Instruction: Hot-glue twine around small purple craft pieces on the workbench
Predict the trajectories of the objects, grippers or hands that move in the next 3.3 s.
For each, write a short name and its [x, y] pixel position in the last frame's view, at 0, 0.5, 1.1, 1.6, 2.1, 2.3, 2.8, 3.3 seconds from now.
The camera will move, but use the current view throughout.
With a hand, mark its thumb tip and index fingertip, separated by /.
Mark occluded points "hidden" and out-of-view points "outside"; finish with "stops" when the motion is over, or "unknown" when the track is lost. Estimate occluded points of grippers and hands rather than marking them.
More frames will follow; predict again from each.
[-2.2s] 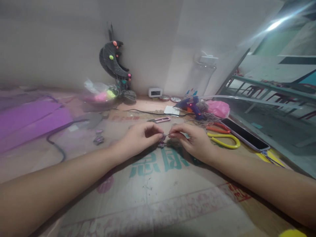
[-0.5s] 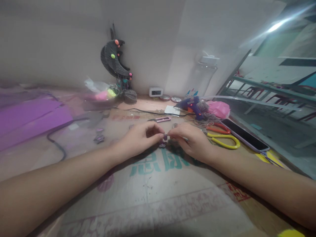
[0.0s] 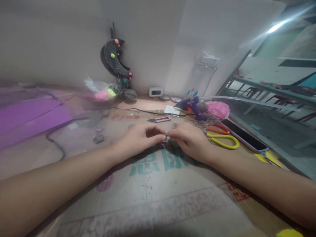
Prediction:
left hand: [166, 137]/[166, 137] [164, 137]/[164, 140] [164, 136]/[164, 139] [164, 136]/[164, 139] [164, 137]/[164, 140] [164, 136]/[165, 139] [162, 134]/[164, 134] [160, 134]/[164, 133]
right hand: [174, 135]/[167, 138] [172, 135]/[170, 137] [176, 137]/[167, 138] [174, 136]/[167, 138] [173, 136]/[171, 138] [173, 136]/[173, 135] [174, 135]/[172, 135] [178, 125]/[185, 133]

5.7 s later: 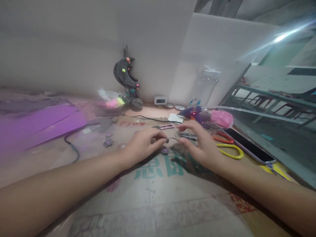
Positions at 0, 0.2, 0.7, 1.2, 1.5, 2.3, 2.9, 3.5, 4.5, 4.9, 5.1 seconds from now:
small purple craft piece: [167, 140] [166, 140] [168, 141] [168, 142] [167, 142] [166, 139] [166, 139] [167, 140] [157, 124] [157, 126] [160, 130]
length of jute twine: [174, 139] [173, 139] [171, 140] [171, 140] [171, 141] [174, 138] [173, 137] [173, 137] [166, 138] [166, 139] [169, 141]
left hand: [165, 140]/[166, 141] [165, 140]/[166, 142] [166, 141]/[168, 142] [166, 141]/[167, 143] [167, 142]/[167, 144] [165, 139]/[165, 141] [165, 139]/[165, 140] [165, 139]/[166, 141] [157, 124]/[157, 127] [156, 125]/[156, 128] [159, 128]/[159, 130]
right hand: [179, 140]/[177, 128] [174, 143]/[173, 129] [176, 141]/[172, 140] [176, 143]/[171, 142] [176, 144]/[170, 143] [180, 135]/[187, 140] [182, 137]/[182, 138] [179, 136]/[176, 137] [172, 142]/[172, 145] [173, 143]/[170, 136] [175, 138]/[177, 143]

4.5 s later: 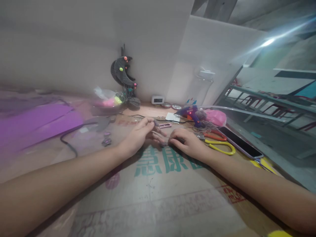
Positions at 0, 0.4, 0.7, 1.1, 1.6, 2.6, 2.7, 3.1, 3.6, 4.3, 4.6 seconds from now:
small purple craft piece: [156, 123] [156, 125] [159, 129] [163, 133] [165, 135] [164, 136] [164, 136] [165, 138] [169, 142] [165, 138] [162, 137]
length of jute twine: [164, 136] [164, 137] [167, 139] [168, 138] [170, 137] [162, 143] [162, 143] [163, 144] [166, 141] [170, 138] [169, 138]
left hand: [156, 123]/[155, 126] [155, 124]/[155, 127] [158, 127]/[157, 129] [163, 133]/[163, 135] [163, 136]/[164, 137] [163, 136]/[164, 139] [163, 136]/[164, 139] [164, 136]/[165, 139] [168, 142]/[172, 142] [162, 137]/[163, 138] [160, 136]/[161, 136]
right hand: [170, 140]/[170, 144] [171, 142]/[168, 135] [173, 136]/[175, 142] [174, 135]/[172, 138] [174, 137]/[168, 126] [174, 142]/[163, 132] [174, 142]/[163, 133] [172, 142]/[166, 128] [166, 156]/[162, 144] [174, 136]/[171, 136] [175, 134]/[171, 132]

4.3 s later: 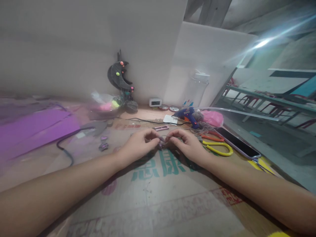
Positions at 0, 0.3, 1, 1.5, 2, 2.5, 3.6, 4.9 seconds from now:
small purple craft piece: [162, 140] [158, 140] [158, 147] [163, 144] [162, 142] [164, 143] [157, 146] [160, 138]
pink thread snips: [159, 128] [159, 128] [159, 128] [159, 128] [159, 128] [159, 128] [156, 128] [166, 138]
left hand: [158, 140]/[159, 141] [156, 139]/[158, 139] [154, 145]/[156, 148] [168, 149]/[171, 145] [162, 137]/[165, 148] [163, 139]/[165, 142] [159, 140]/[158, 145] [159, 135]/[156, 141]
right hand: [170, 138]/[168, 138] [172, 136]/[168, 134] [174, 137]/[171, 136] [169, 145]/[165, 145] [168, 141]/[167, 143] [168, 143]/[166, 144] [156, 131]/[155, 132] [169, 141]/[164, 140]

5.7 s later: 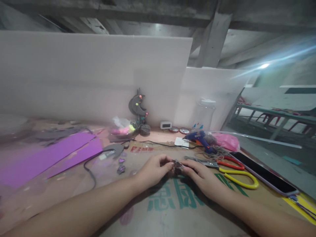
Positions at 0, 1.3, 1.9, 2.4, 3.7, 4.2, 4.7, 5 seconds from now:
small purple craft piece: [176, 165] [178, 165] [181, 172] [183, 168] [178, 178] [178, 166] [178, 167] [177, 170]
pink thread snips: [182, 167] [187, 160] stops
left hand: [176, 164]/[174, 167] [177, 171]/[183, 160] [178, 174]/[187, 168] [179, 180]/[185, 174] [180, 182]/[179, 177] [176, 167]/[177, 169] [176, 168]/[176, 174] [176, 171]/[176, 172]
right hand: [182, 167]/[176, 166] [183, 171]/[177, 164] [180, 172]/[174, 169] [186, 158]/[185, 159] [185, 163]/[184, 163] [185, 165]/[183, 166] [185, 166]/[179, 164] [185, 167]/[183, 169]

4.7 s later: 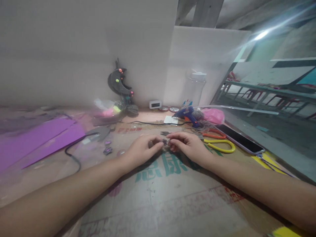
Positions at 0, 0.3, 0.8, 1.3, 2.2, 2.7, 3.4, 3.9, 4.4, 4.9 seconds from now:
small purple craft piece: [165, 142] [164, 145] [165, 146] stops
left hand: [163, 143]/[164, 148] [162, 146]/[164, 146] [163, 147]/[165, 148] [164, 150]/[165, 152] [167, 150]/[167, 152] [164, 150]/[163, 154] [166, 150]/[164, 154] [165, 149]/[170, 148] [167, 153]/[165, 151] [167, 153]/[164, 152]
right hand: [171, 141]/[166, 139] [172, 141]/[170, 143] [171, 141]/[170, 144] [170, 144]/[169, 146] [168, 149]/[168, 150] [169, 148]/[166, 148] [168, 150]/[164, 149] [171, 145]/[167, 147] stops

